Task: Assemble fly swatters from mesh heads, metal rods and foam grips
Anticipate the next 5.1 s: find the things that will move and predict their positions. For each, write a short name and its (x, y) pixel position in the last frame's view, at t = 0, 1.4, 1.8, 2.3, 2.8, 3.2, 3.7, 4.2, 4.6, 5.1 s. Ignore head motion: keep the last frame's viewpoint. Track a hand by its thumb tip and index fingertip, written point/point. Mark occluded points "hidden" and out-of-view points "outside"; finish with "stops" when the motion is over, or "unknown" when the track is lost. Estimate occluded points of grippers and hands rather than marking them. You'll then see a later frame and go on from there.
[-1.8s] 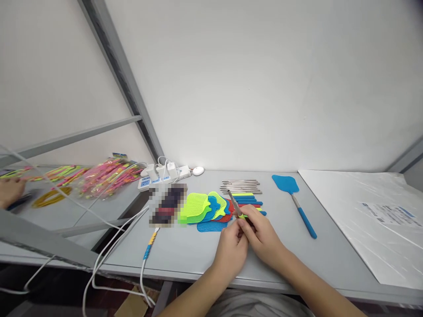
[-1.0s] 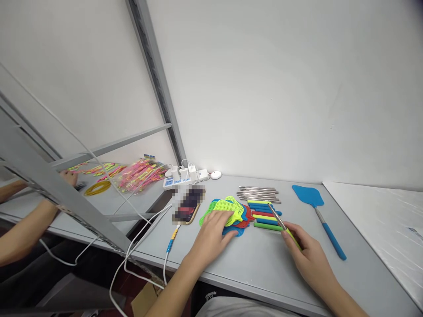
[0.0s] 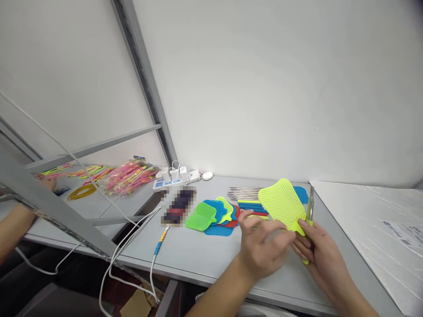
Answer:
metal rod with yellow foam grip: (309, 227) (256, 246) (256, 243) (257, 242) (266, 241) (263, 251) (259, 246) (264, 237) (258, 240) (274, 232)
yellow mesh swatter head: (283, 203) (211, 212) (216, 209) (219, 204) (221, 213) (225, 211) (226, 218) (195, 209) (179, 212) (175, 205)
left hand: (285, 239)/(292, 235) (223, 223)/(232, 222) (231, 221)/(238, 220) (234, 220)/(244, 219) (242, 229)/(251, 226) (246, 233)/(255, 236) (248, 240)/(256, 242) (216, 217)/(225, 217) (226, 224)/(238, 232) (222, 214)/(232, 213)
right hand: (298, 220)/(304, 236) (259, 252)/(248, 242) (260, 250)/(252, 239) (258, 243)/(253, 254) (263, 245)/(261, 245) (264, 245)/(267, 270) (258, 244)/(251, 259) (269, 242)/(269, 246) (264, 245)/(271, 253) (300, 241)/(301, 242)

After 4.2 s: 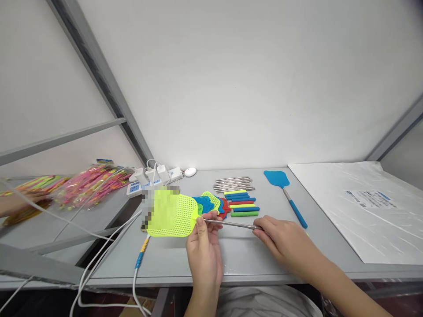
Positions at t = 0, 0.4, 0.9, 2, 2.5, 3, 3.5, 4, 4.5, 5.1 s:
metal rod with yellow foam grip: (251, 227) (246, 232) (260, 220) (232, 210) (221, 207) (223, 212) (268, 210) (275, 214) (285, 214) (305, 223)
yellow mesh swatter head: (172, 214) (151, 221) (144, 212) (100, 201) (100, 194) (110, 210) (132, 191) (140, 215) (178, 205) (193, 215)
left hand: (200, 217)/(210, 214) (211, 222)/(225, 228) (205, 213)/(217, 210) (258, 204)/(259, 225) (238, 199)/(237, 217) (246, 204)/(247, 220) (185, 202)/(200, 209) (184, 206)/(200, 210) (175, 214)/(186, 201) (209, 213)/(220, 208)
right hand: (256, 230)/(257, 234) (252, 235)/(259, 241) (284, 224)/(285, 224) (271, 215)/(278, 218) (303, 210)/(309, 213) (290, 211)/(293, 209) (298, 216)/(298, 214) (291, 216)/(292, 214) (294, 218)/(293, 214) (258, 223)/(261, 220)

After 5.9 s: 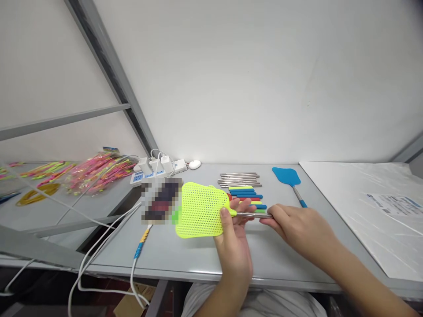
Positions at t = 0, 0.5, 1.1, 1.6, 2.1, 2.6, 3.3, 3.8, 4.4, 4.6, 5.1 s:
metal rod with yellow foam grip: (266, 216) (260, 219) (299, 190) (293, 195) (298, 197) (305, 195) (305, 196) (305, 199) (306, 203) stops
yellow mesh swatter head: (202, 211) (200, 201) (280, 166) (276, 171) (282, 172) (292, 171) (287, 171) stops
telescopic metal rod: hidden hidden hidden hidden hidden hidden hidden hidden hidden (237, 171) (245, 152)
green foam grip: (256, 212) (256, 212) (256, 212) (256, 212) (256, 212) (256, 212) (256, 212) (256, 212) (256, 212) (249, 208) (249, 213)
left hand: (220, 205)/(232, 198) (226, 205)/(239, 199) (275, 212)/(282, 212) (276, 222)/(282, 222) (273, 223)/(279, 221) (273, 223)/(279, 221) (272, 223)/(279, 222) (249, 213)/(251, 209) (238, 216)/(243, 213) (237, 217)/(241, 211) (239, 222)/(240, 216)
right hand: (267, 219)/(280, 222) (256, 223)/(259, 222) (304, 199)/(300, 193) (300, 201)/(299, 200) (301, 200)/(306, 203) (308, 198)/(312, 201) (308, 199)/(312, 201) (284, 190)/(290, 193) (237, 171)/(239, 173) (237, 171)/(238, 173) (247, 157)/(249, 156)

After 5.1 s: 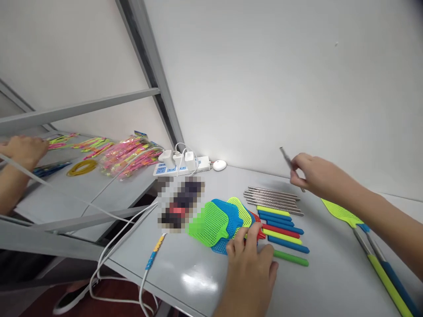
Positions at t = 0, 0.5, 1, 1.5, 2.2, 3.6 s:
telescopic metal rod: (292, 168) (384, 259) outside (320, 270) (310, 309) (212, 270)
green foam grip: (286, 256) (294, 271) (291, 286) (291, 278) (285, 278) (211, 299)
left hand: (269, 262)/(271, 255) (280, 273)/(288, 271) (299, 285)/(301, 282) (299, 284)/(302, 276) (290, 281)/(300, 279) (215, 286)/(227, 268)
right hand: (293, 176)/(296, 175) (359, 257)/(355, 262) (391, 295)/(382, 294) (315, 287)/(311, 284) (313, 262)/(306, 285) (244, 231)/(226, 226)

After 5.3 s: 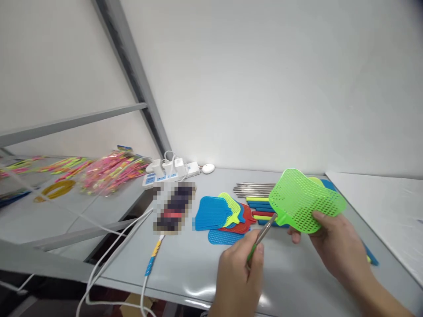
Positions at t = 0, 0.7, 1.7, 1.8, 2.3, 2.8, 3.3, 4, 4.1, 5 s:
telescopic metal rod: (263, 234) (275, 240) (305, 242) (308, 240) (337, 251) (332, 237) (329, 251) (321, 243) (328, 247) (318, 248)
green foam grip: (252, 255) (262, 258) hidden hidden hidden hidden hidden (228, 262) (235, 250) (198, 261)
green mesh swatter head: hidden (319, 202) (340, 199) (341, 201) (359, 200) (348, 193) (350, 197) outside outside outside
left hand: (263, 248)/(270, 236) (277, 252)/(281, 239) (307, 249)/(310, 259) (312, 249)/(311, 259) (344, 260)/(346, 274) (336, 243)/(338, 258) (331, 256)/(334, 278) (299, 246)/(290, 259) (310, 249)/(304, 255) (261, 239)/(256, 274)

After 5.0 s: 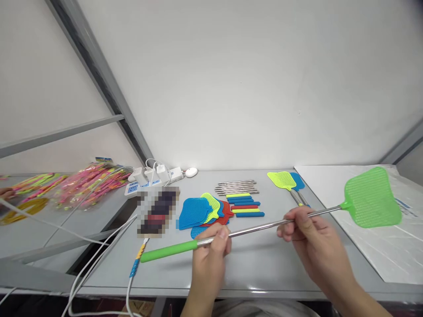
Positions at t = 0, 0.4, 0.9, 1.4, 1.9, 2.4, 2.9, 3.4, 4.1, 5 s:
telescopic metal rod: (266, 226) (283, 226) (289, 222) (273, 215) (300, 218) (312, 211) (313, 218) (312, 216) (320, 227) (273, 215)
green foam grip: (170, 251) (168, 262) (143, 242) (119, 237) (143, 236) (171, 231) (193, 238) (177, 237) (205, 237) (182, 237)
green mesh swatter head: (371, 198) (398, 187) outside outside outside outside (412, 185) (417, 183) (422, 190) (364, 191)
left hand: (224, 226)/(221, 255) (229, 229)/(227, 258) (195, 222)/(193, 251) (180, 215)/(179, 242) (187, 215)/(188, 243) (175, 215)/(181, 239) (198, 220)/(207, 244) (182, 219)/(189, 245) (208, 220)/(221, 247) (185, 220)/(198, 243)
right hand: (300, 213)/(289, 219) (292, 222)/(281, 215) (310, 213)/(297, 217) (315, 206)/(304, 207) (314, 210)/(301, 215) (326, 200)/(315, 206) (281, 219)/(276, 221) (291, 220)/(287, 216) (266, 235)/(261, 228) (322, 195)/(303, 200)

